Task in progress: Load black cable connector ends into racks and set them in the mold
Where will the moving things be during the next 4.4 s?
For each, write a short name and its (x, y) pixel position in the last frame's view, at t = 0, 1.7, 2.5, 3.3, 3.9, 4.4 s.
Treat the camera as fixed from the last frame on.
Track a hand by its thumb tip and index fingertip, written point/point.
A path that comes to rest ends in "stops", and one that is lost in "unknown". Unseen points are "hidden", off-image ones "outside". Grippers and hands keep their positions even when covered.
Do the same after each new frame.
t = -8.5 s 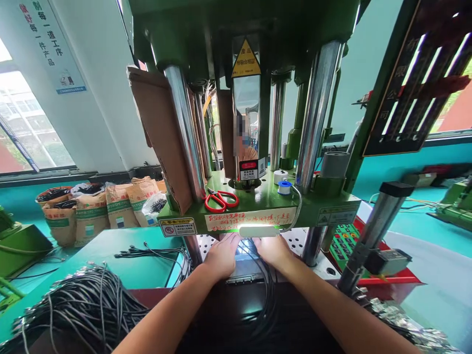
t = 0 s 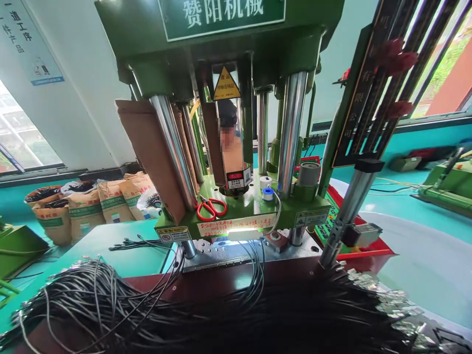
large bundle of black cables: (247, 320) (232, 312) (233, 305) (235, 325) (228, 327) (229, 327)

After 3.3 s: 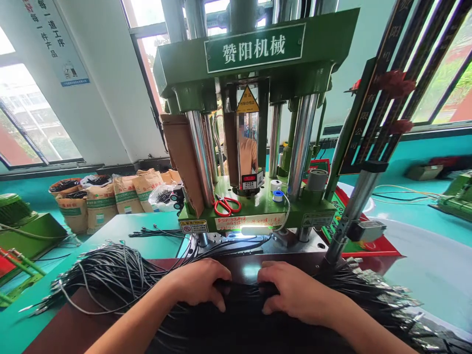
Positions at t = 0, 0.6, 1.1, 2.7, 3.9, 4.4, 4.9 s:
dark metal connector rack: hidden hidden hidden hidden hidden (356, 305) (304, 302)
left hand: (227, 313)/(226, 299) (226, 306)/(226, 299) (229, 304)/(231, 290) unknown
right hand: (269, 315)/(263, 295) (249, 307)/(253, 297) (250, 296)/(252, 293) (353, 349)/(310, 307) (281, 260)/(274, 252) (402, 343)/(377, 310) (323, 313)/(306, 296)

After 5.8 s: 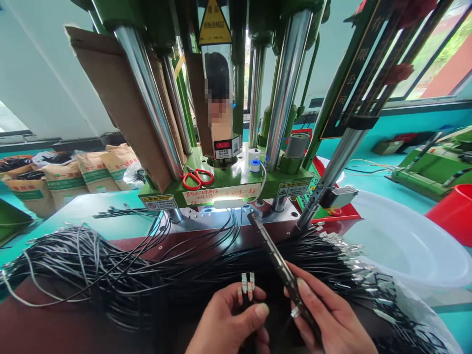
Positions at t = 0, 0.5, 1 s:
dark metal connector rack: (284, 272) (274, 272) (269, 278)
small bunch of black cables with metal ends: (249, 293) (266, 303) (264, 302)
left hand: (272, 304)/(265, 302) (286, 302)/(275, 314) (283, 303)/(276, 314)
right hand: (294, 281)/(284, 265) (293, 284)/(280, 270) (286, 290)/(272, 270)

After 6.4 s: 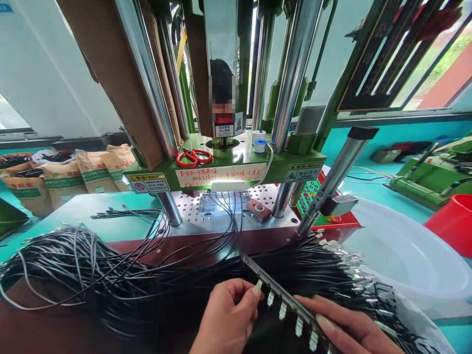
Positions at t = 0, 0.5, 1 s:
left hand: (264, 286)/(260, 302) (260, 286)/(259, 303) (251, 285)/(250, 287)

